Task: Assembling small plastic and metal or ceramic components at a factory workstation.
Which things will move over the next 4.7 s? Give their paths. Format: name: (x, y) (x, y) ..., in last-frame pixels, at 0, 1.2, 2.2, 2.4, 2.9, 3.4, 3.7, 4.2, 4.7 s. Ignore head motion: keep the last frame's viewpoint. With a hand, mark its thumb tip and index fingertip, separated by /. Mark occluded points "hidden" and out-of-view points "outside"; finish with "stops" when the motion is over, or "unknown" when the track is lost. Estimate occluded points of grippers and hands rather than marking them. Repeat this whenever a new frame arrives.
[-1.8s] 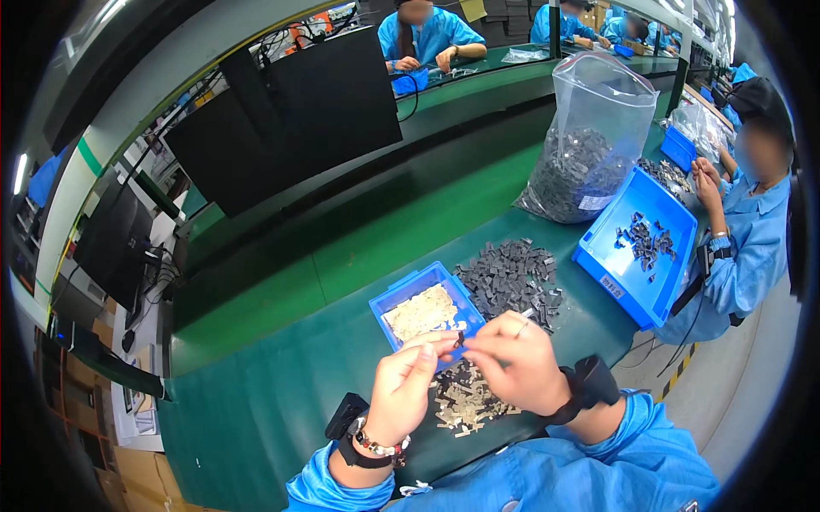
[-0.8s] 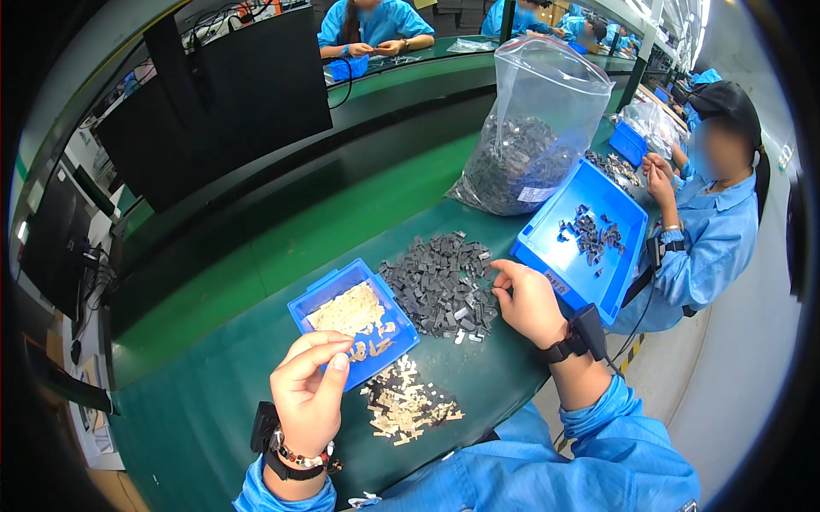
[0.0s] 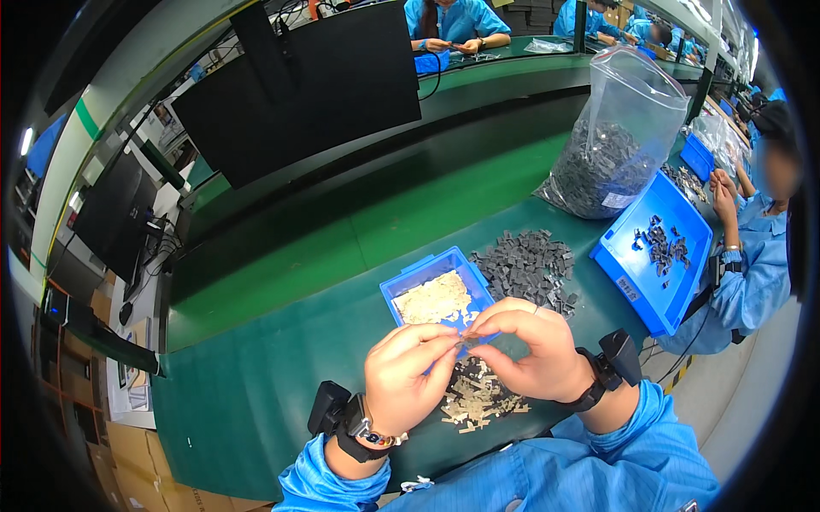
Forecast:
small black adhesive flex strip: (463, 337) (478, 343) (477, 343) (478, 344) (481, 346) hidden hidden hidden hidden
small dark gray plastic housing: (470, 343) (468, 351) (467, 351) (467, 351) (468, 355) (463, 362) (476, 368) (478, 369) (489, 387)
right hand: (471, 354)/(475, 329) (477, 361)/(474, 358) (475, 358)/(476, 360) (476, 360)/(477, 362) (477, 364)/(475, 363) (473, 354)/(473, 360) (485, 357)/(476, 374) (480, 384)/(475, 364) (479, 404)/(488, 377)

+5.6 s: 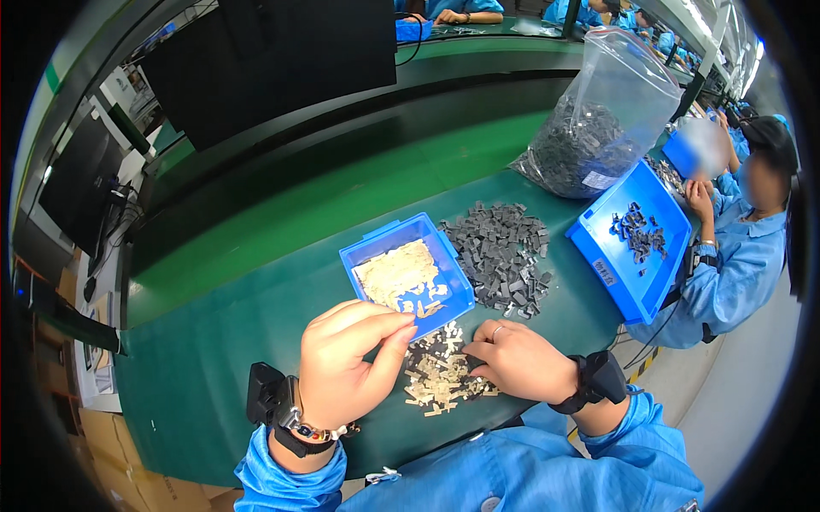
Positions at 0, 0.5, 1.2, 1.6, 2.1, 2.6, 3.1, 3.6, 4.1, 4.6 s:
small black adhesive flex strip: hidden hidden hidden hidden hidden hidden (412, 298) (420, 305) (422, 315) (425, 317)
left hand: (404, 329)/(408, 321) (438, 356)/(440, 341) (438, 337)/(445, 331) (435, 345)/(443, 338) (427, 332)/(429, 324) (417, 340)/(428, 336) (402, 308)/(405, 307) (414, 316)/(410, 311) (410, 320)/(412, 315) (413, 322)/(416, 315)
right hand: (475, 375)/(466, 355) (478, 362)/(477, 340) (459, 331)/(454, 319) (460, 328)/(456, 323) (443, 336)/(438, 325) (450, 338)/(441, 326) (454, 287)/(442, 278) (431, 316)/(424, 308) (429, 326)/(421, 320) (428, 330)/(422, 323)

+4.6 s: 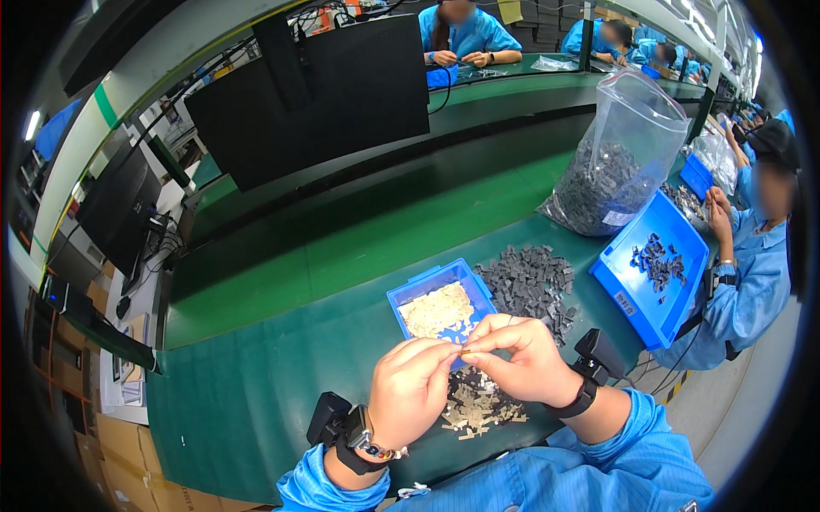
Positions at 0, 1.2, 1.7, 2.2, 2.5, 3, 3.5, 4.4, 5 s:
small black adhesive flex strip: (463, 349) (477, 341) (466, 351) (486, 381) (470, 365) (484, 368) (490, 365) (470, 352) (470, 353)
small dark gray plastic housing: hidden hidden hidden hidden hidden (560, 331) (487, 380) (465, 359) (466, 360)
left hand: (451, 354)/(455, 348) (431, 337)/(440, 331) (460, 350)/(470, 359) (468, 360)/(477, 382) (464, 357)/(461, 367) (481, 371)/(478, 366) (471, 380)/(484, 372) (451, 360)/(451, 364) (453, 360)/(451, 365)
right hand: (464, 361)/(459, 355) (479, 353)/(475, 347) (490, 369)/(479, 362) (494, 386)/(496, 382) (574, 328)/(571, 300) (557, 337)/(556, 311) (491, 386)/(503, 350) (479, 361)/(473, 358) (478, 362)/(473, 359)

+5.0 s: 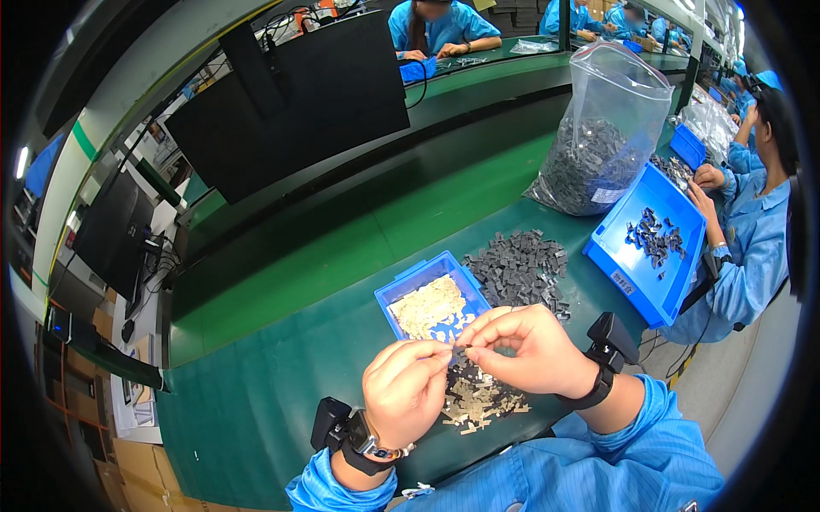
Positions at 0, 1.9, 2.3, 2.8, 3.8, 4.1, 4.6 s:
small dark gray plastic housing: (457, 355) (559, 312) hidden hidden hidden hidden hidden
left hand: (445, 356)/(442, 361) (502, 412)/(501, 397) outside outside (462, 361)/(464, 352) (448, 353)/(450, 347) (433, 345)/(435, 341)
right hand: (470, 356)/(465, 353) (563, 317)/(562, 311) (604, 289)/(603, 266) (497, 366)/(492, 360) (475, 355)/(467, 352) (464, 349)/(454, 345) (462, 324)/(457, 322)

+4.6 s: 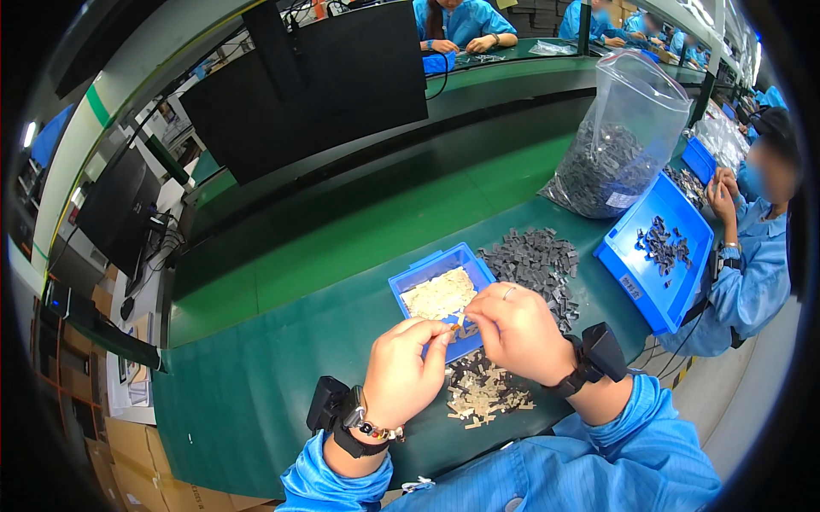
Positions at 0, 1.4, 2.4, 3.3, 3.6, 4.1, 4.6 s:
left hand: (445, 336)/(447, 333) (449, 331)/(451, 327) (440, 338)/(443, 333) (439, 337)/(442, 335) (446, 342)/(445, 336) (448, 348)/(446, 343) (449, 358)/(449, 355)
right hand: (475, 317)/(470, 315) (470, 337)/(462, 327) (465, 336)/(457, 333) (463, 336)/(459, 332) (464, 337)/(459, 332) (462, 346)/(457, 341) (471, 361)/(465, 354)

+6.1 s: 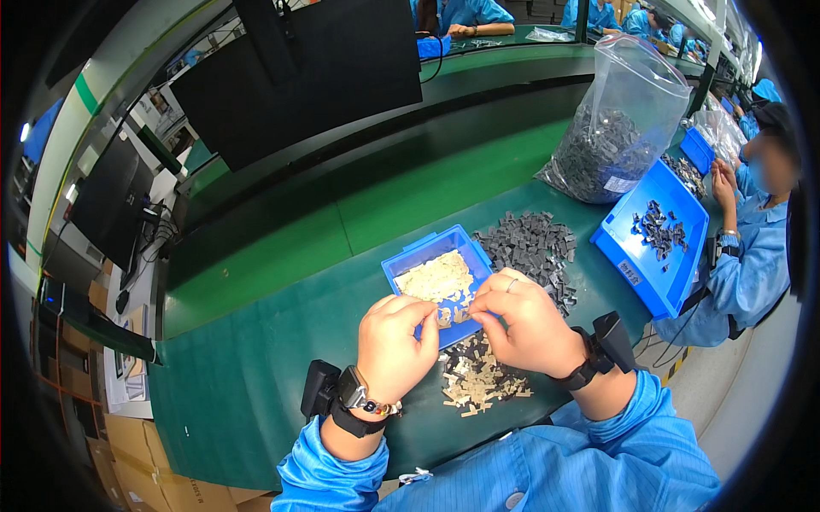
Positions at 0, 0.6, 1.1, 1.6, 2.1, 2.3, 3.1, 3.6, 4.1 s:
small black adhesive flex strip: (466, 311) (464, 335) (472, 319) (465, 316) (470, 316) (485, 323) (491, 317) (486, 324) (485, 326)
small dark gray plastic housing: hidden hidden hidden hidden hidden (521, 293) (475, 327) (478, 331) (478, 333)
left hand: (431, 313)/(434, 308) (457, 330)/(463, 348) (459, 336)/(462, 329) (457, 333)/(454, 317) (461, 335)/(461, 318) (479, 342)/(480, 323) (463, 332)/(461, 325) (471, 341)/(463, 333) unknown
right hand: (482, 316)/(476, 315) (485, 346)/(477, 337) (475, 335)/(473, 325) (570, 271)/(568, 256) (575, 269)/(572, 242) (529, 305)/(532, 266) (490, 330)/(490, 331) (491, 336)/(487, 328) (489, 338)/(487, 332)

